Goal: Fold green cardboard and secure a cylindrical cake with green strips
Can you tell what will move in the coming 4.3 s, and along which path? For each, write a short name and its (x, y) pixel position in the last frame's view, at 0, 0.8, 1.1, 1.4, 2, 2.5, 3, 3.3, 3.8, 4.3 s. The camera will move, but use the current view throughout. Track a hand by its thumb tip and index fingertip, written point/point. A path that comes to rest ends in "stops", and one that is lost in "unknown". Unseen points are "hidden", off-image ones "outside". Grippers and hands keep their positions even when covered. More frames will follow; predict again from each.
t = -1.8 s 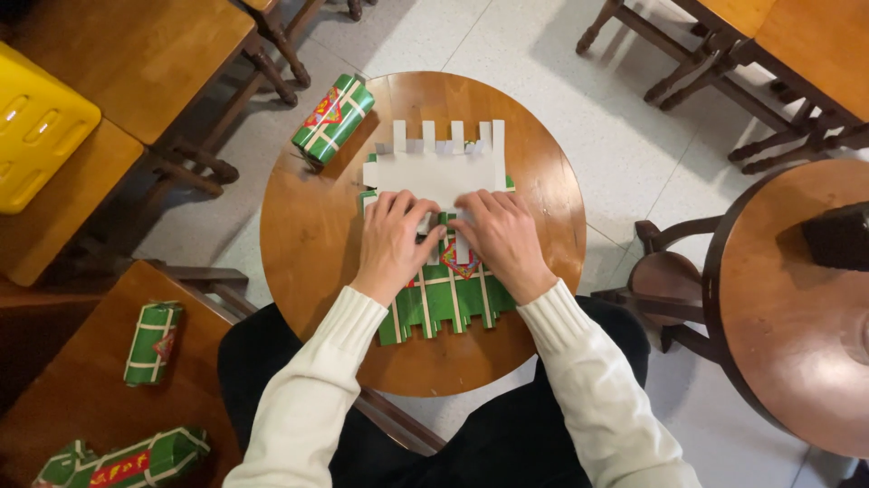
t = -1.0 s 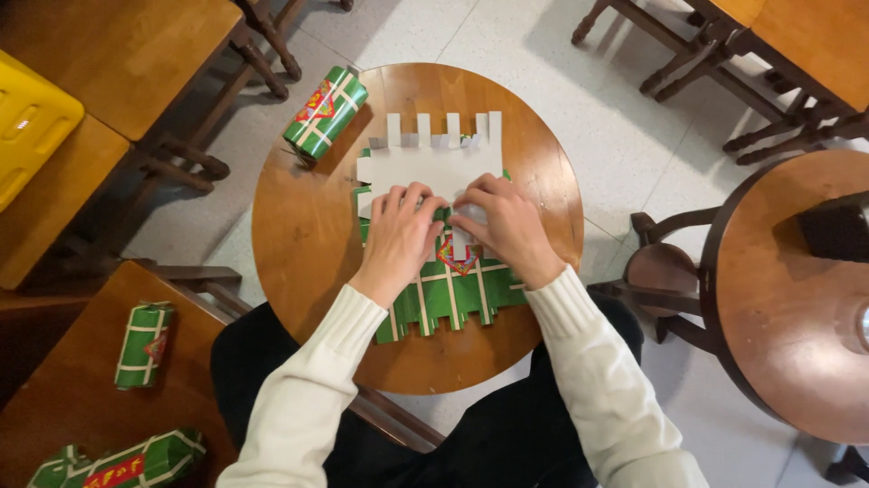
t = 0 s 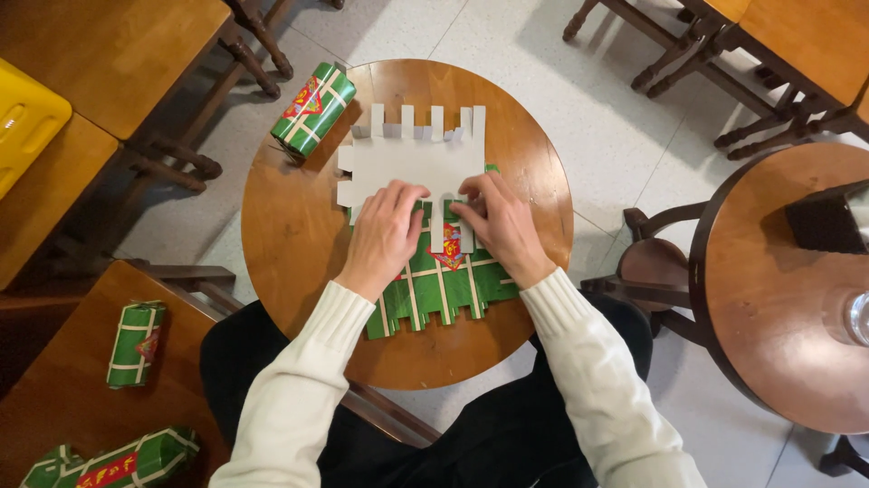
green and white tabbed cardboard sheet: (415, 169) (416, 172) (412, 176) (414, 174) (416, 191) (415, 195) (414, 200) (415, 200) (420, 203) (429, 203)
left hand: (416, 213)/(426, 203) (386, 195)/(385, 179) (352, 196)/(334, 165) (355, 201)/(326, 148) (344, 210)/(341, 170) (347, 214)/(339, 167) (365, 221)/(356, 170) (353, 173)/(368, 162) (383, 195)/(387, 168) (417, 203)/(402, 177)
right hand: (452, 209)/(456, 198) (494, 181)/(497, 161) (490, 236)/(481, 214) (476, 208)/(477, 199) (474, 237)/(519, 123) (473, 232)/(507, 126) (457, 226)/(467, 143) (446, 229)/(454, 153) (453, 183)/(435, 155) (440, 192)/(453, 176)

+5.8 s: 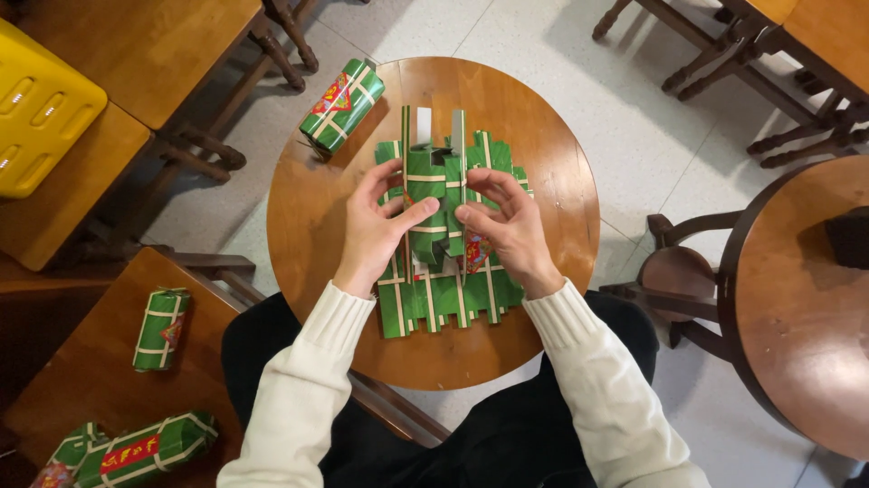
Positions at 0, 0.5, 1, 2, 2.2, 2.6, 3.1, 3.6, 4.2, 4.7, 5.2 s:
green and white tabbed cardboard sheet: (436, 195) (458, 168) (453, 145) (449, 183) (451, 183) (444, 171) (447, 165) (446, 153) (437, 148) (429, 149) (423, 151)
left hand: (439, 207)/(402, 159) (429, 204)/(408, 148) (406, 186)/(395, 166) (413, 224)/(418, 193) (394, 260)/(404, 189) (386, 245)/(393, 194) (404, 259)/(397, 192) (405, 201)/(385, 165) (410, 208)/(351, 147) (419, 218)/(406, 201) (412, 207)/(399, 195)
right hand: (461, 214)/(474, 173) (487, 199)/(495, 161) (512, 185)/(520, 143) (513, 238)/(505, 197) (528, 242)/(515, 190) (525, 231)/(514, 194) (525, 228)/(521, 196) (509, 190)/(537, 161) (504, 193)/(534, 163) (474, 209)/(490, 182) (445, 242)/(443, 224)

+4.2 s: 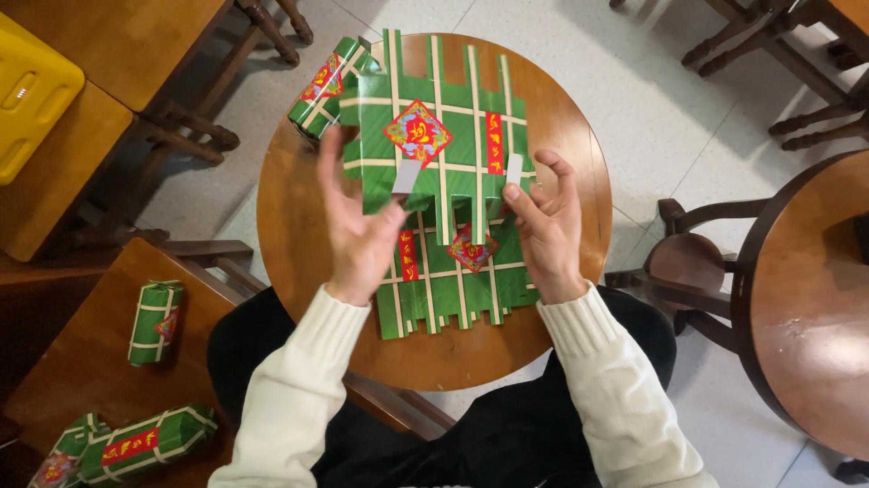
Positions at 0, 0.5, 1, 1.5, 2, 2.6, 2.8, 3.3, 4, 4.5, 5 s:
green and white tabbed cardboard sheet: (437, 140) (429, 139) (423, 141) (442, 140) (435, 145) (423, 140) (430, 142) (424, 148) (430, 158) (415, 154) (404, 176)
left hand: (407, 207)/(343, 140) (419, 212)/(405, 195) (411, 200)/(397, 187) (447, 223)/(429, 191) (399, 196)/(372, 155) (389, 183)/(356, 142) (396, 186)/(365, 144) (389, 189)/(363, 153) (402, 193)/(376, 154) (394, 201)/(369, 170) (384, 220)/(355, 192)
right hand: (510, 188)/(543, 154) (477, 205)/(494, 175) (446, 242)/(444, 224) (453, 223)/(452, 204) (557, 167)/(550, 164) (497, 217)/(493, 202) (476, 222)/(488, 200) (503, 201)/(510, 184) (479, 198)/(487, 181) (469, 190)/(494, 179) (462, 200)/(472, 173)

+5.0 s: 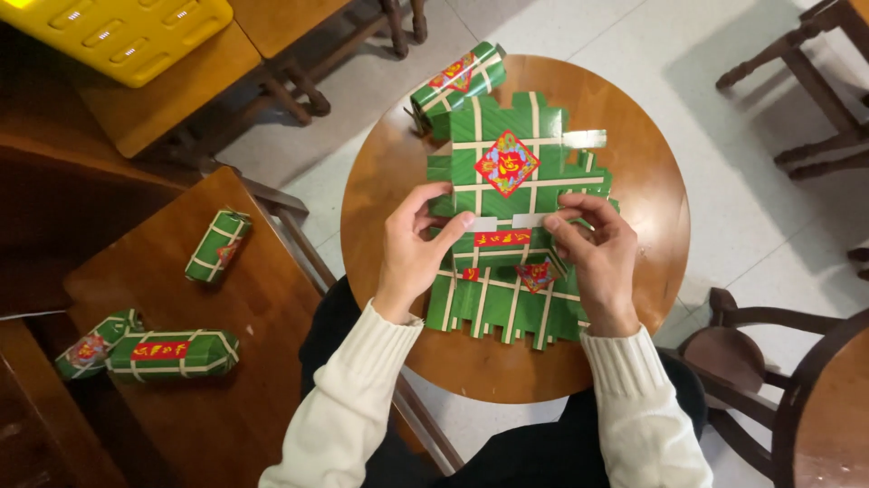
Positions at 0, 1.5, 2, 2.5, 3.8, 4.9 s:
green and white tabbed cardboard sheet: (504, 182) (500, 190) (500, 189) (523, 189) (526, 211) (526, 208)
left hand: (475, 216)/(455, 182) (462, 219)/(444, 190) (467, 220)/(450, 191) (489, 224)/(473, 191) (485, 207)/(479, 203) (495, 215)/(494, 207)
right hand: (548, 221)/(564, 199) (570, 221)/(575, 195) (580, 201)/(558, 191) (577, 200)/(575, 199) (606, 196)/(625, 180) (580, 185)/(593, 182)

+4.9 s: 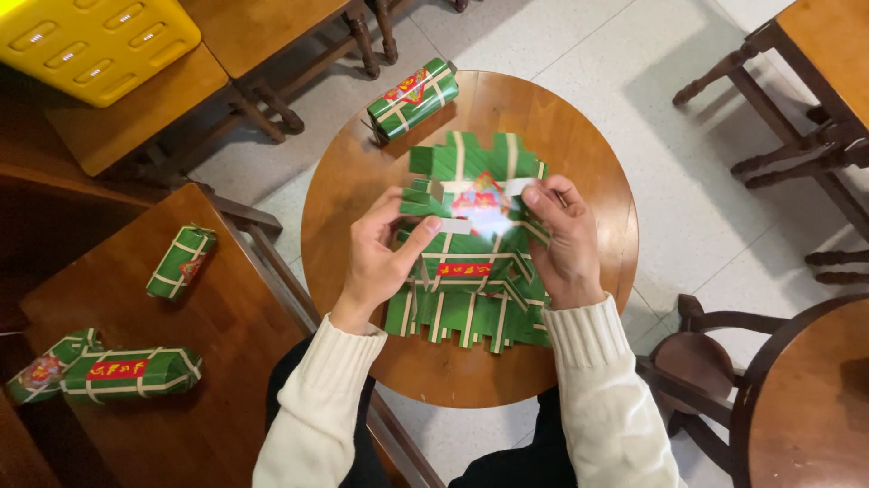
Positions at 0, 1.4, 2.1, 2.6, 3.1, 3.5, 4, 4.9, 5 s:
green and white tabbed cardboard sheet: (475, 214) (464, 165) (522, 159) (487, 215) (444, 174) (471, 142) (462, 191) (472, 225) (470, 222)
left hand: (441, 220)/(441, 213) (435, 208)/(431, 185) (412, 206)/(350, 156) (441, 211)/(425, 157) (404, 215)/(415, 186) (387, 207)/(386, 177) (390, 195)/(409, 185) (427, 228)/(435, 183) (450, 242)/(438, 181)
right hand: (528, 191)/(541, 188) (526, 197)/(542, 166) (561, 201)/(578, 178) (564, 223)/(552, 174) (527, 234)/(568, 164) (538, 212)/(544, 168) (531, 218)/(544, 168) (494, 298)/(522, 173) (483, 287)/(513, 175)

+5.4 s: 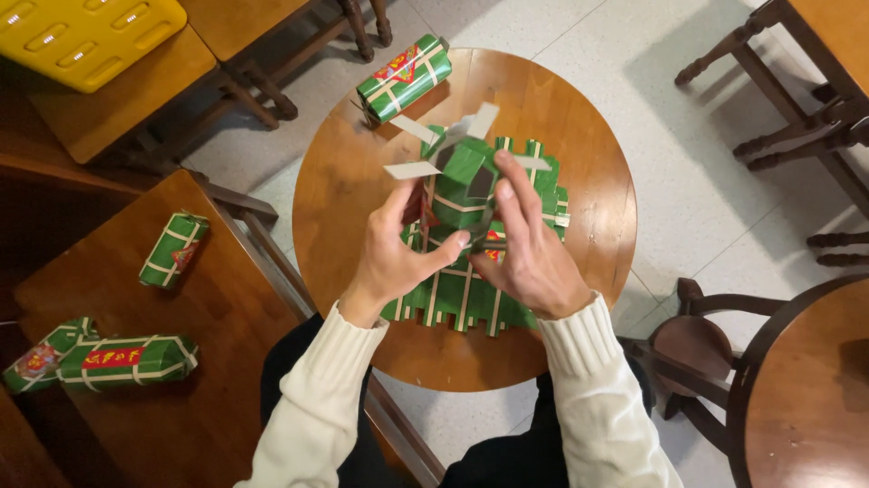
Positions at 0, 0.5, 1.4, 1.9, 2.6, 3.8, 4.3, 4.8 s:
green and white tabbed cardboard sheet: (462, 192) (454, 190) (471, 211) (484, 204) (481, 204) (488, 201) (472, 197) (472, 186)
left hand: (468, 238)/(434, 159) (470, 230)/(424, 164) (477, 248)/(465, 189) (481, 236)/(480, 190) (472, 230)/(478, 186) (481, 238)/(482, 190) (469, 224)/(461, 169) (468, 218)/(437, 152)
right hand: (471, 238)/(500, 176) (459, 239)/(468, 202) (485, 224)/(504, 175) (498, 210)/(512, 172) (496, 209)/(510, 174) (498, 210)/(525, 167) (484, 241)/(508, 174) (476, 234)/(506, 167)

